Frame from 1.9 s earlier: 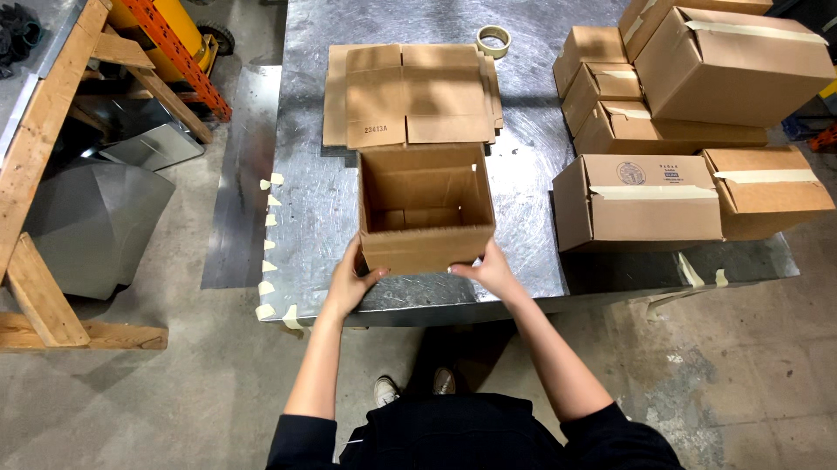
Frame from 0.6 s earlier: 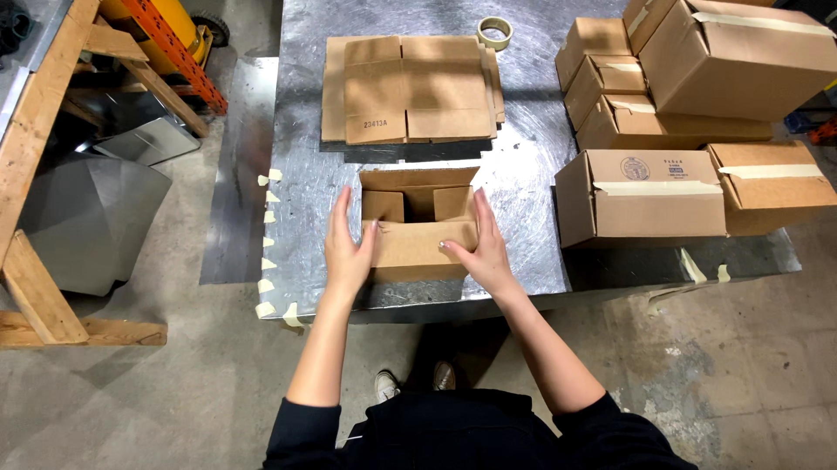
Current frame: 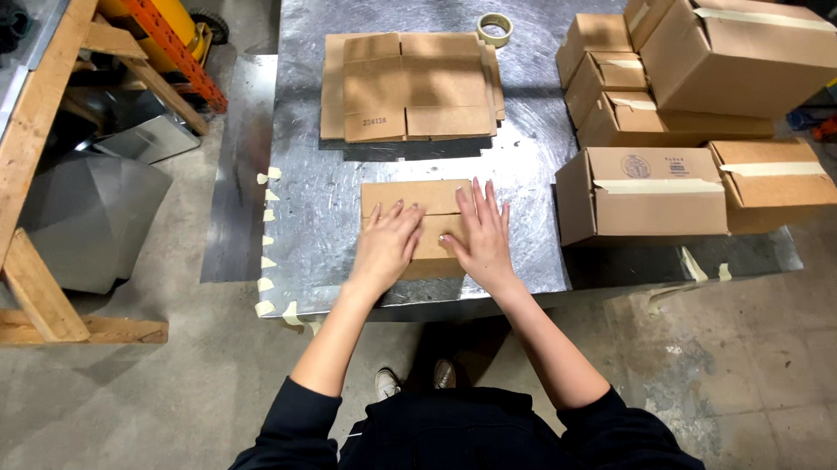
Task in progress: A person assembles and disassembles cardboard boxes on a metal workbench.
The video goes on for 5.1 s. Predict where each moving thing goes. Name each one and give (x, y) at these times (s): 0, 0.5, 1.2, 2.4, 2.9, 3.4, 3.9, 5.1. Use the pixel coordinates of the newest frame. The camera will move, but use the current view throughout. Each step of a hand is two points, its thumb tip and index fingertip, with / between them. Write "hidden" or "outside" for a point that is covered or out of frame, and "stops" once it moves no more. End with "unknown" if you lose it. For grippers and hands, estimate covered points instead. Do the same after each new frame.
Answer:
strip of masking tape: (293, 316) (293, 316) (298, 319) (431, 214) (391, 202) (413, 217) (420, 215) (415, 221)
left hand: (421, 233)/(425, 211) (382, 247)/(381, 227) (293, 315)/(282, 321) (440, 202)/(395, 164) (407, 222)/(349, 189) (412, 222)/(364, 181) (409, 214)/(399, 182) (343, 215)/(319, 193)
right hand: (441, 237)/(457, 189) (437, 238)/(433, 219) (438, 235)/(433, 220) (430, 246)/(435, 222) (417, 228)/(432, 217) (447, 219)/(441, 210) (439, 213)/(450, 203) (456, 216)/(480, 189)

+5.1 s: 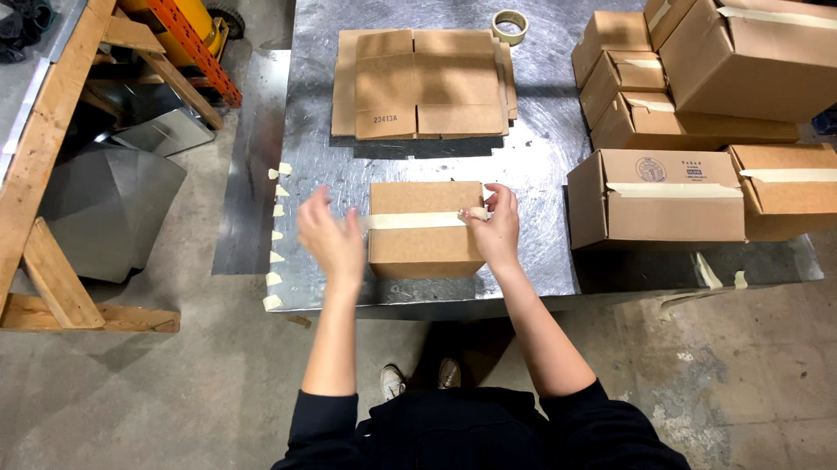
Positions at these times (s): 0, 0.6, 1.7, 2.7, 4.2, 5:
small brown cardboard box: (426, 227) (428, 228) (426, 226) (425, 226) (440, 219) (454, 188)
strip of masking tape: (421, 219) (424, 220) (427, 218) (425, 219) (442, 208) (452, 164)
left hand: (350, 211)/(326, 189) (426, 220)/(397, 190) (401, 216)/(377, 191) (377, 216)/(370, 233) (390, 219)/(383, 208) (404, 165)/(403, 157)
right hand: (463, 215)/(488, 189) (488, 214)/(521, 200) (474, 219)/(478, 210) (474, 216)/(481, 238) (453, 262)/(506, 205) (463, 227)/(452, 152)

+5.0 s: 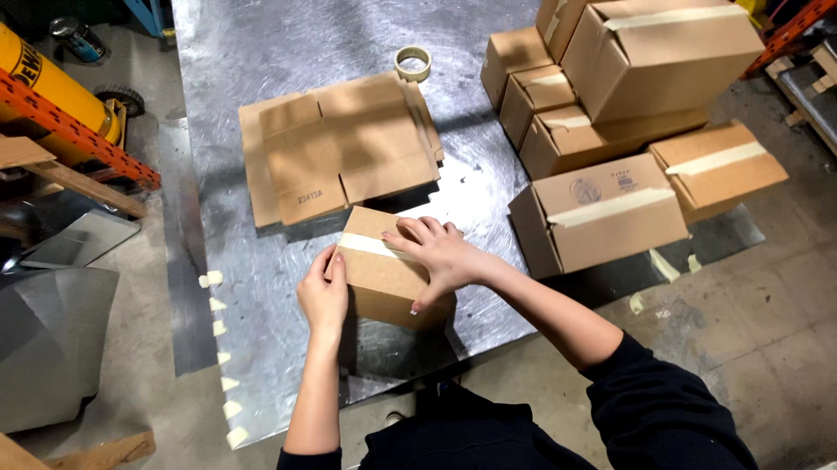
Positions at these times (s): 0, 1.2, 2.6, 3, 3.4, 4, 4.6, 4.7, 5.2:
small brown cardboard box: (396, 265) (472, 92) (477, 98) stops
brown cardboard box stamped 23413A: (345, 148) (345, 148) (340, 150) (350, 180) (361, 237) (357, 277) (330, 304) (337, 300) (348, 296)
strip of masking tape: (386, 248) (469, 58) (485, 81) stops
left hand: (337, 257)/(335, 246) (352, 229)/(353, 218) (282, 180)/(273, 188) (256, 216)/(267, 221) (256, 247)/(256, 235) (264, 285)/(274, 263) (246, 297)/(265, 254) (262, 289)/(262, 255) (250, 274)/(270, 246)
right hand: (415, 316)/(383, 234) (445, 105)/(478, 68) (400, 156)/(423, 136) (419, 189)/(429, 172) (432, 278)/(440, 254) (398, 327)/(420, 279) (372, 336)/(388, 275) (379, 328)/(380, 286) (392, 301)/(421, 244)

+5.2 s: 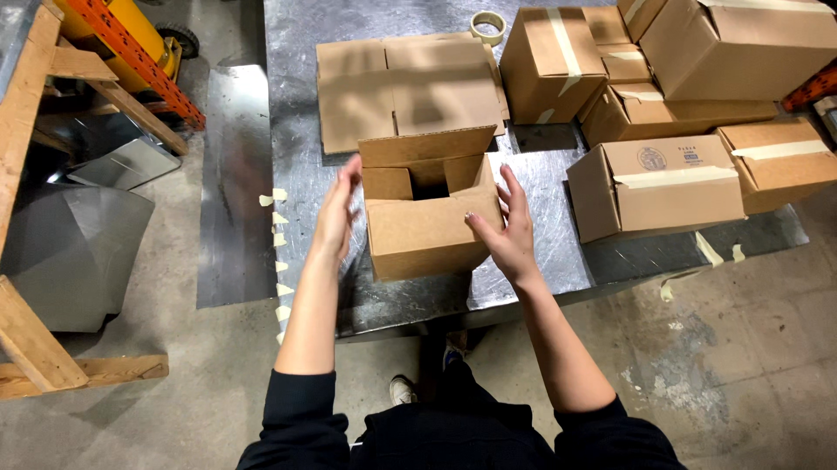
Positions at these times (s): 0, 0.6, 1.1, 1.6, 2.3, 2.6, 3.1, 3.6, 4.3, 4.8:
brown cardboard box stamped 23413A: (429, 206) (435, 213) (438, 215) (444, 211) (470, 206) (472, 206) (466, 206) (465, 211) (446, 215) (444, 219)
strip of masking tape: (738, 253) (738, 253) (738, 253) (738, 253) (722, 261) (711, 273) (789, 256) (767, 247) (574, 216) (478, 207)
left hand: (344, 170)/(359, 153) (438, 218)/(433, 192) (435, 212)/(431, 191) (417, 212)/(414, 194) (424, 205)/(427, 195) (425, 203)/(428, 194) (421, 202)/(424, 193) (429, 207)/(428, 193) (432, 208)/(431, 187) (442, 215)/(439, 188)
right hand: (469, 218)/(506, 167) (474, 210)/(488, 173) (527, 243)/(529, 223) (705, 304)/(707, 298) (733, 256)/(734, 262) (730, 260)/(728, 268) (794, 255)/(798, 255) (774, 251)/(775, 241) (572, 223)/(579, 211) (482, 220)/(486, 197)

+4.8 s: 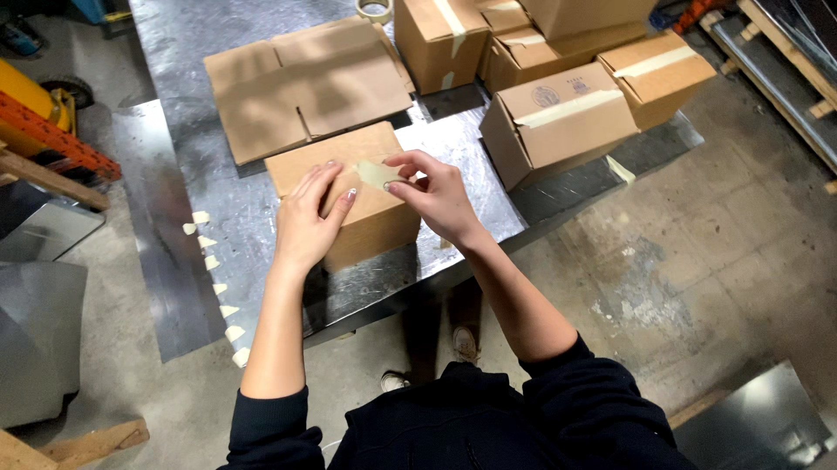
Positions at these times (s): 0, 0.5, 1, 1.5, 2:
strip of masking tape: (382, 176) (334, 187) (326, 173) (318, 172) (309, 182)
left hand: (352, 193)/(343, 168) (313, 175)/(317, 187) (294, 175)/(272, 185) (285, 181)/(264, 186) (275, 198)/(249, 200)
right hand: (389, 188)/(386, 164) (348, 191)/(341, 169) (367, 161)/(367, 148) (354, 157)/(354, 141) (338, 166)/(345, 143)

